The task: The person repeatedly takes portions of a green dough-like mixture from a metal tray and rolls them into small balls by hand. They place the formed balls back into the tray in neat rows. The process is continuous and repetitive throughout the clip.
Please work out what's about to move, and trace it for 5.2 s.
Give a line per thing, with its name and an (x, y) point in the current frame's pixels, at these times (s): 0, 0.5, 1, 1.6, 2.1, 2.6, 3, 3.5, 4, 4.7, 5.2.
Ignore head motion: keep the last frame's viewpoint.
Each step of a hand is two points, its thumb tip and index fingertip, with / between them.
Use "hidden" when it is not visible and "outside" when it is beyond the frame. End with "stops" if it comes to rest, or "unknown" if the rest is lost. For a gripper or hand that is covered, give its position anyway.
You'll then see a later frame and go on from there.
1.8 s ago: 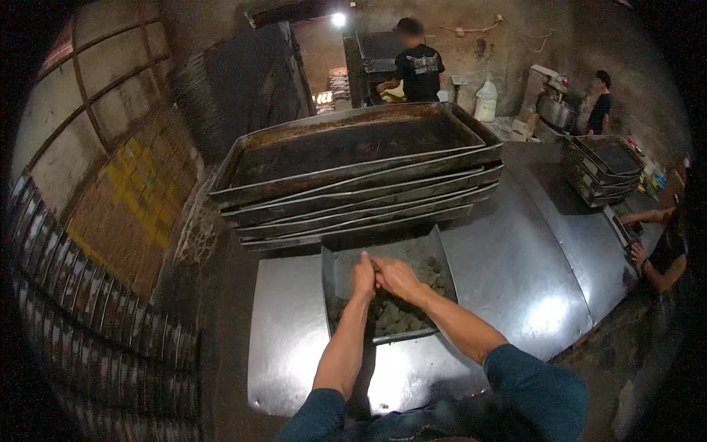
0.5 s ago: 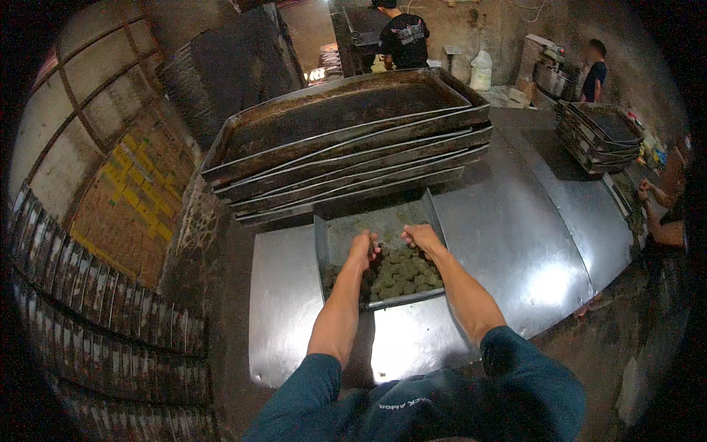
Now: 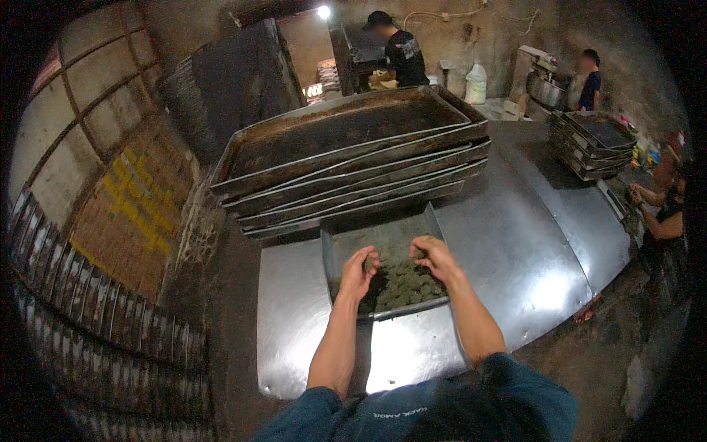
green dough ball: (368, 263) (361, 295) (350, 309) (386, 311) (385, 322) (358, 306) (359, 295) (408, 293) (404, 282) hidden hidden
green dough ball: (419, 253) (424, 281) (440, 286) (454, 281) (448, 297) (427, 288) (433, 280) (462, 274) (430, 264) hidden hidden
left hand: (362, 248)/(372, 249) (348, 277)/(359, 285) (334, 285)/(345, 296) (370, 289)/(379, 307) (369, 298)/(377, 314) (344, 283)/(350, 299) (347, 277)/(358, 284) (399, 276)/(409, 283) (406, 281)/(401, 277) (314, 336)/(320, 332) (350, 276)/(358, 278)
right hand: (423, 236)/(417, 243) (428, 262)/(423, 273) (448, 260)/(443, 279) (454, 257)/(453, 277) (452, 271)/(450, 287) (432, 264)/(427, 281) (436, 265)/(429, 273) (468, 256)/(459, 270) (423, 267)/(429, 260) (366, 261)/(365, 259) (388, 244)/(388, 242)

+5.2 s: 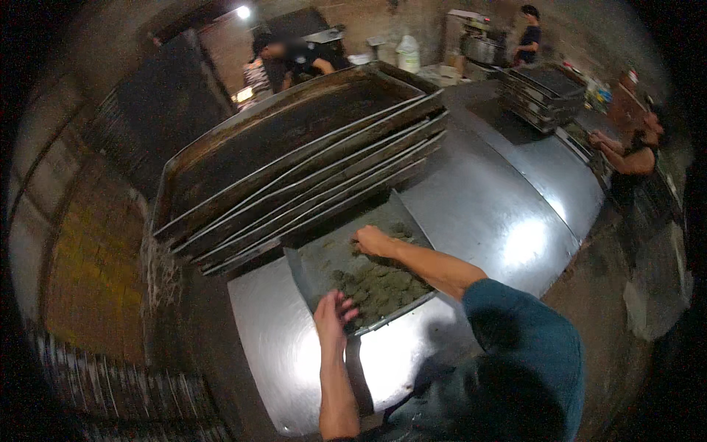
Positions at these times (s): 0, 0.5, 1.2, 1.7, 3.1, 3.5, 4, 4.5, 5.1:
green dough ball: hidden (356, 251) (323, 274) (328, 307) (373, 280) (358, 303) (366, 300) (393, 286) (372, 300)
green dough ball: hidden hidden hidden (367, 244) (409, 256) (404, 277) (421, 276) (434, 255) (422, 265)
left hand: (330, 295)/(339, 294) (342, 240)/(357, 248) (308, 261)/(321, 260) (312, 295)/(328, 290) (362, 267)/(372, 261) (338, 286)/(351, 301) (344, 281)/(358, 289) (378, 272)/(391, 271) (352, 285)/(369, 283)
right hand: (359, 246)/(358, 243) (364, 239)/(363, 239) (383, 224)/(382, 232) (366, 249)/(366, 245) (408, 233)/(397, 241) (401, 250)/(403, 269) (423, 246)/(420, 264) (435, 240)/(428, 248) (419, 248)/(412, 259)

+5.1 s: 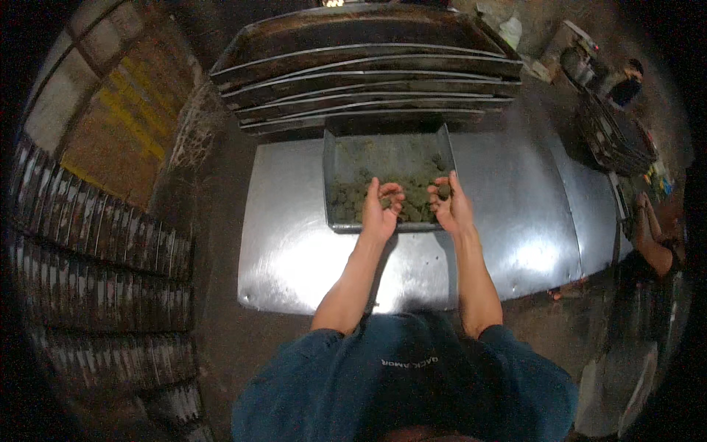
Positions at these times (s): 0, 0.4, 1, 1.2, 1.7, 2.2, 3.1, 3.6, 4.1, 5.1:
green dough ball: (386, 202) (376, 190) hidden hidden hidden hidden hidden hidden hidden hidden
green dough ball: (444, 191) (398, 182) hidden hidden hidden hidden hidden hidden hidden hidden
left hand: (375, 180)/(390, 185) (369, 177)/(374, 181) (301, 249)/(305, 243) (298, 270)/(304, 266) (308, 245)/(309, 242) (440, 201)/(441, 186) (596, 231)/(591, 228) (592, 230)/(587, 217) (586, 236)/(581, 222) (589, 232)/(586, 217)
right hand: (448, 175)/(438, 182) (398, 175)/(401, 173) (362, 142)/(367, 141) (341, 156)/(341, 153) (407, 143)/(404, 137) (504, 287)/(505, 284) (609, 256)/(613, 247) (620, 191)/(622, 188) (617, 187)/(620, 178) (619, 217)/(618, 206)

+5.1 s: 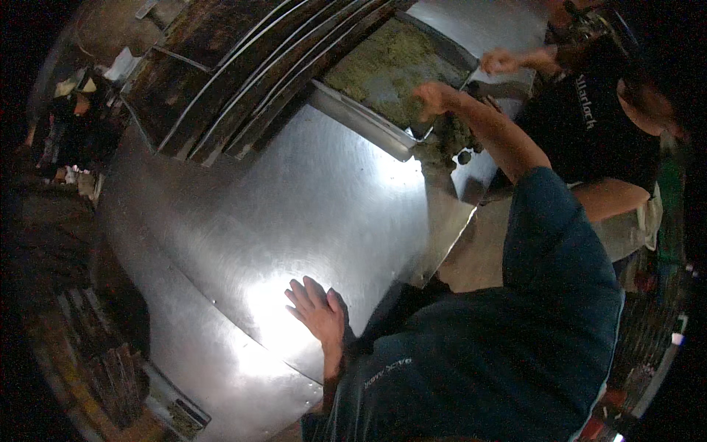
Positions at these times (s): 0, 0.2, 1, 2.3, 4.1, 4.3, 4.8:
large clump of green dough: (413, 108) (398, 115) (407, 105) (412, 71) (157, 393) (157, 382) (156, 388)
left hand: (331, 291)/(306, 279) (331, 292)/(307, 280) (330, 294)/(309, 281) (348, 129)/(351, 118) (154, 395)/(156, 390) (148, 381)/(151, 375) (155, 408)/(154, 402)
right hand: (426, 121)/(414, 97) (409, 131)/(381, 106) (421, 124)/(402, 96) (414, 45)/(406, 46) (158, 399)/(148, 385) (162, 379)/(148, 374) (168, 371)/(163, 366)

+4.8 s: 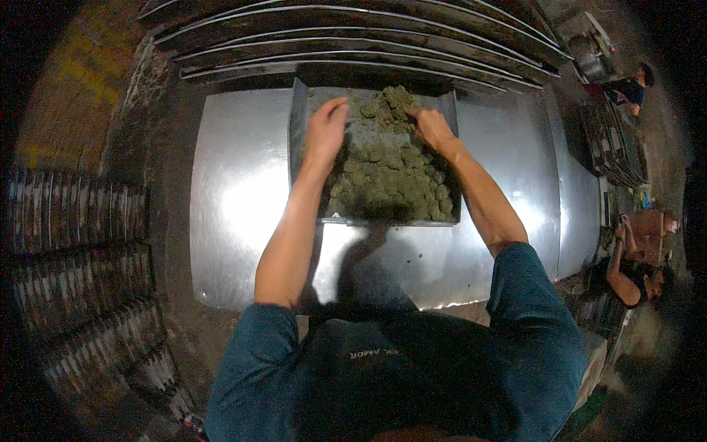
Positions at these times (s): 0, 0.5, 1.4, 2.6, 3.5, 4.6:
green dough ball: hidden hidden (335, 136) (347, 151) (328, 193) (352, 185)
green dough ball: hidden hidden (413, 123) (441, 139) (414, 184) (391, 165)
left hand: (346, 108)/(347, 103) (360, 131)/(364, 137) (328, 108)/(342, 119) (339, 130)/(354, 136) (316, 160)/(327, 180) (357, 170)/(352, 166)
right hand: (422, 126)/(414, 114) (409, 114)/(410, 107) (413, 117)/(415, 119) (449, 126)/(439, 123) (425, 153)/(414, 167) (391, 158)/(395, 160)

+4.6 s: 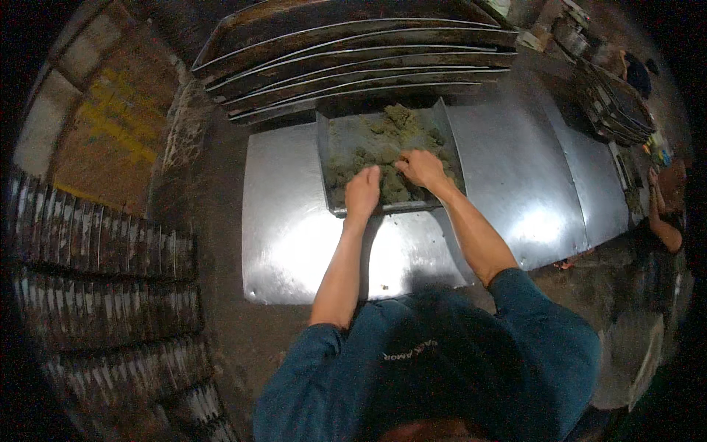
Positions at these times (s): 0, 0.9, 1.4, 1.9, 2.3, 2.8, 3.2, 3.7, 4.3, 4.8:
green dough ball: hidden (399, 147) (363, 161) (375, 160) (341, 182) (341, 194) (384, 165) (400, 181) (400, 168) (393, 170)
green dough ball: hidden hidden hidden hidden (421, 127) (407, 136) (392, 160) (448, 164) (411, 161) (427, 161)
left hand: (374, 168)/(372, 169) (335, 218)/(342, 215) (350, 148)/(369, 159) (365, 140)/(375, 151) (332, 156)/(341, 172) (332, 177)/(348, 180) (377, 140)/(392, 156) (395, 159)/(403, 169) (390, 147)/(399, 156) (388, 150)/(396, 159)
right hand: (401, 157)/(405, 160) (401, 146)/(400, 146) (373, 158)/(371, 149) (412, 136)/(409, 136) (421, 127)/(426, 128) (403, 138)/(405, 136) (388, 157)/(389, 151) (445, 147)/(438, 152) (416, 155)/(414, 155) (430, 142)/(429, 153)

